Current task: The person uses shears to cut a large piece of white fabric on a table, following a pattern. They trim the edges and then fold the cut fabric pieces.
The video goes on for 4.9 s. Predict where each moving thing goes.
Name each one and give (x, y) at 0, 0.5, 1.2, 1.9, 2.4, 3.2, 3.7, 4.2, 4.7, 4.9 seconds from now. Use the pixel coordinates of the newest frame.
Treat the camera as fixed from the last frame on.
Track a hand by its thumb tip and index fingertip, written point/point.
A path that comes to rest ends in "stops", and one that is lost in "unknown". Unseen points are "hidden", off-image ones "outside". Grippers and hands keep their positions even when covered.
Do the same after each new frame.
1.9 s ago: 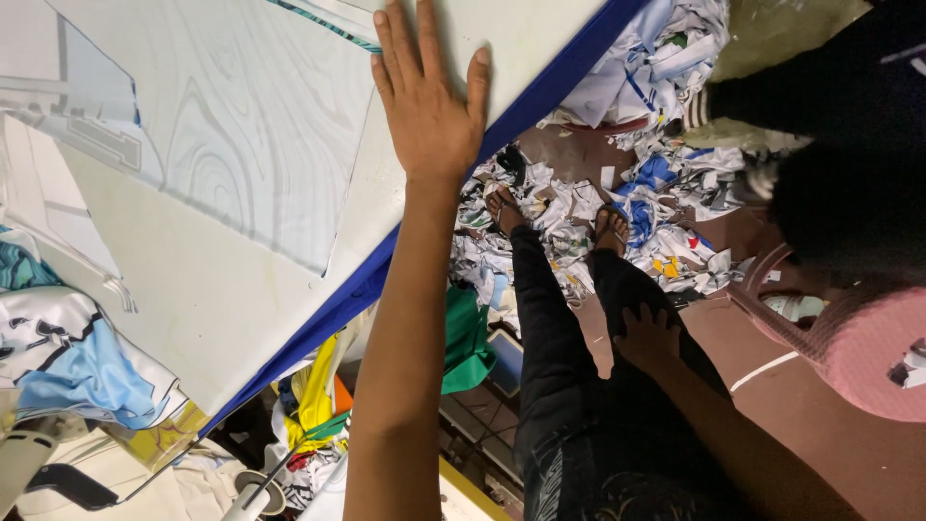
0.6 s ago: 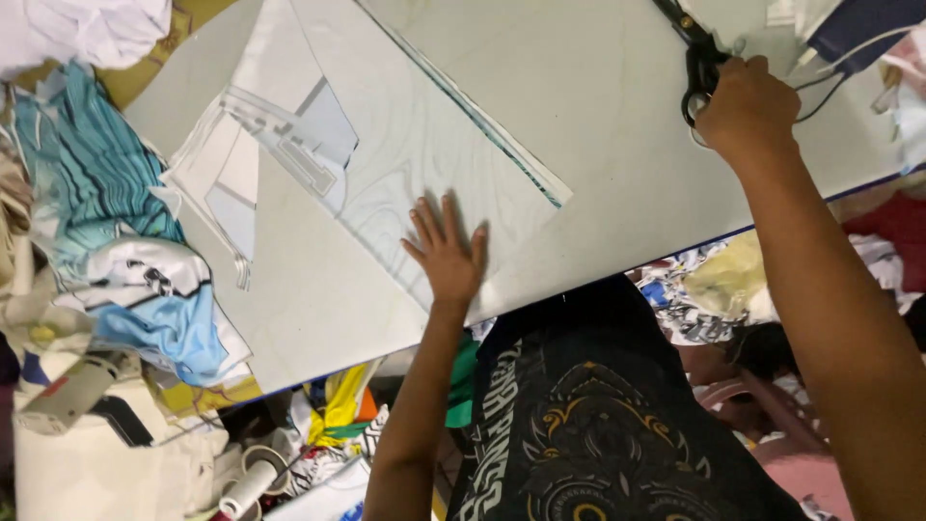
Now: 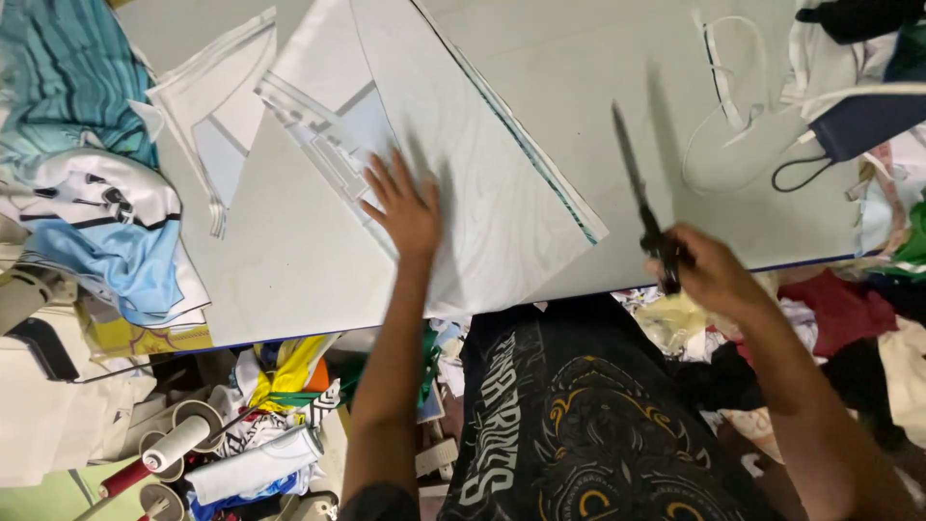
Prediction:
black-handled shears: (650, 224) (654, 328) (622, 290) (664, 296) (670, 300) (577, 268) (658, 299) (659, 319) stops
left hand: (429, 178)/(393, 153) (399, 142)/(360, 120) (551, 239)/(522, 203) (579, 244)/(574, 243) (587, 239)/(581, 241) (469, 257)/(435, 236) (502, 245)/(465, 219) (584, 240)/(579, 239) (580, 234)/(578, 234) (577, 232)/(576, 233)
right hand: (651, 262)/(651, 250) (667, 371)/(677, 363) (619, 338)/(647, 324) (661, 347)/(675, 332) (660, 345)/(682, 334) (588, 311)/(602, 296) (659, 343)/(673, 336) (663, 367)/(678, 352) stops

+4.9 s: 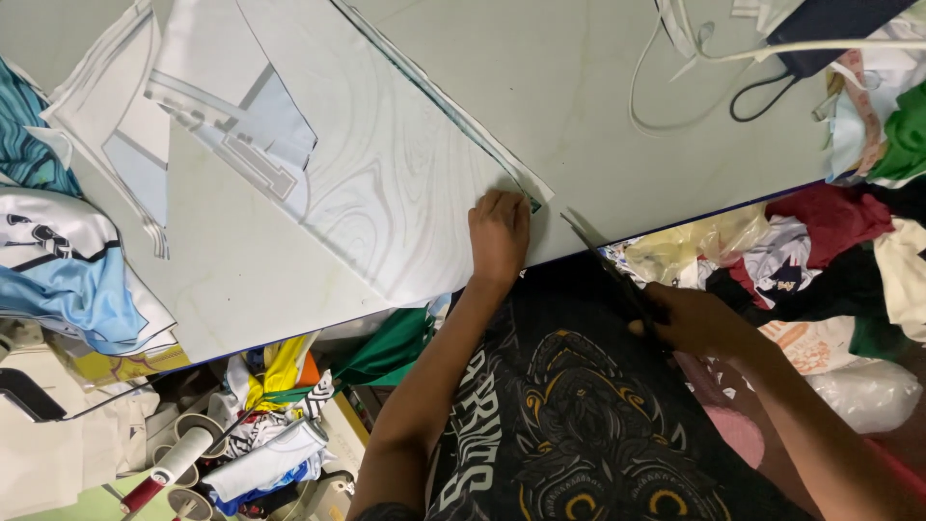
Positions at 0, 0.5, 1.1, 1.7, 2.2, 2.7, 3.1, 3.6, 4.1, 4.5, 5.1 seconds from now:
black-handled shears: (619, 281) (594, 264) (581, 247) (578, 243) (560, 228) (551, 219) (551, 215) (535, 204) (519, 190) (517, 185) (504, 172)
left hand: (524, 200)/(523, 201) (500, 216)/(493, 201) (516, 219)/(493, 195) (516, 221)/(492, 195) (516, 222)/(492, 196) (516, 221)/(493, 195) (515, 220)/(491, 194) (493, 223)/(491, 197) (479, 225)/(488, 197) (472, 222)/(488, 195) (469, 222)/(488, 193)
right hand: (631, 331)/(646, 315) (610, 314)/(625, 298) (578, 301)/(612, 278) (588, 294)/(606, 280) (556, 285)/(592, 265) (545, 275)/(585, 259) (545, 271)/(582, 254) (532, 252)/(569, 235) (511, 242)/(552, 224) (523, 234)/(548, 222) (498, 219)/(537, 205)

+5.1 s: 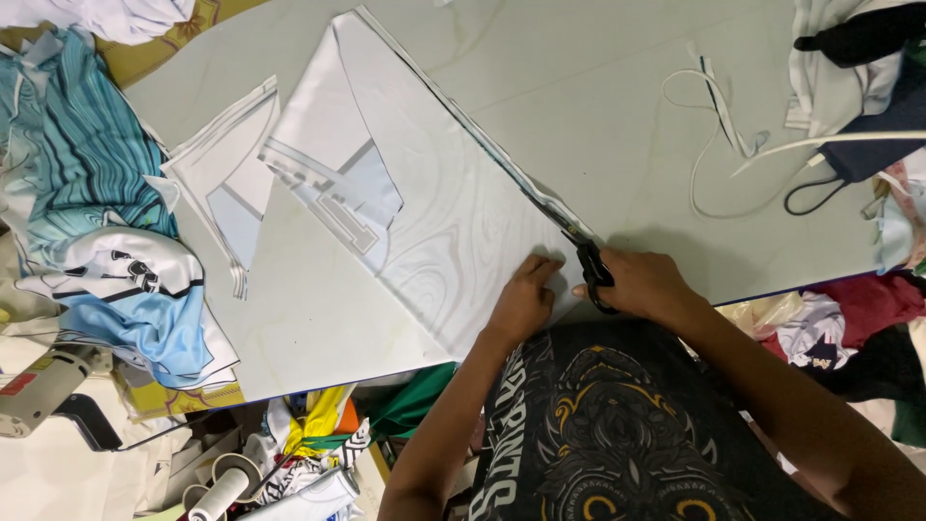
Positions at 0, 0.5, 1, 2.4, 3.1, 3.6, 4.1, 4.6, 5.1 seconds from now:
black-handled shears: (582, 246) (565, 233) (549, 220) (512, 192) (495, 174) (477, 160) (466, 147) (459, 137) (450, 128)
right hand: (576, 288)/(610, 277) (572, 275)/(590, 262) (555, 265)/(577, 253) (489, 236)/(539, 220) (483, 217)/(524, 210) (461, 209)/(508, 207) (447, 195)/(492, 198) (443, 181)/(489, 189) (435, 165)/(487, 169)

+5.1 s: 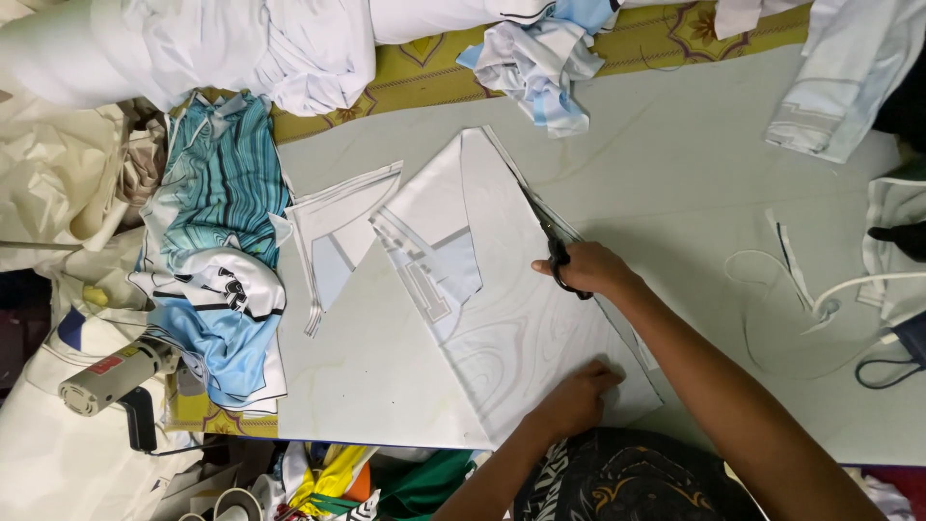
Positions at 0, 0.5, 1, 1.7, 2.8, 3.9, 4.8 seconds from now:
black-handled shears: (550, 236) (541, 216) (529, 203) (519, 187) (501, 157) (635, 229) (701, 310)
trimmed fabric edge strip: hidden hidden hidden hidden (585, 270) (578, 240) hidden
left hand: (593, 400)/(621, 377) (591, 399)/(620, 378) (593, 399)/(621, 378) (590, 400)/(620, 377) (589, 396)/(620, 378) (570, 247)/(564, 217) (607, 392)/(611, 359)
right hand: (530, 263)/(575, 277) (520, 244)/(565, 261) (506, 236)/(555, 249) (502, 216)/(544, 236) (480, 196)/(529, 206) (622, 267)/(638, 255) (688, 323)/(706, 300)

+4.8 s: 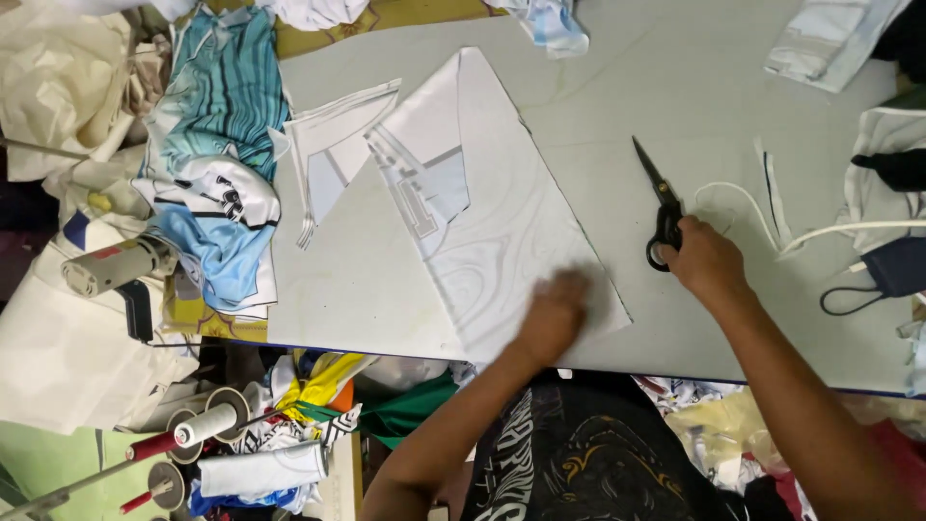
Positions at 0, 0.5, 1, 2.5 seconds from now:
large white patterned fabric: (489, 214) (492, 226) (501, 236) (523, 224)
left hand: (580, 311)/(587, 281) (504, 291)/(481, 264) (503, 290)/(478, 264) (446, 276)/(446, 272)
right hand: (663, 242)/(684, 225) (589, 271)/(589, 242) (638, 221)/(651, 194) (659, 180)/(684, 158)

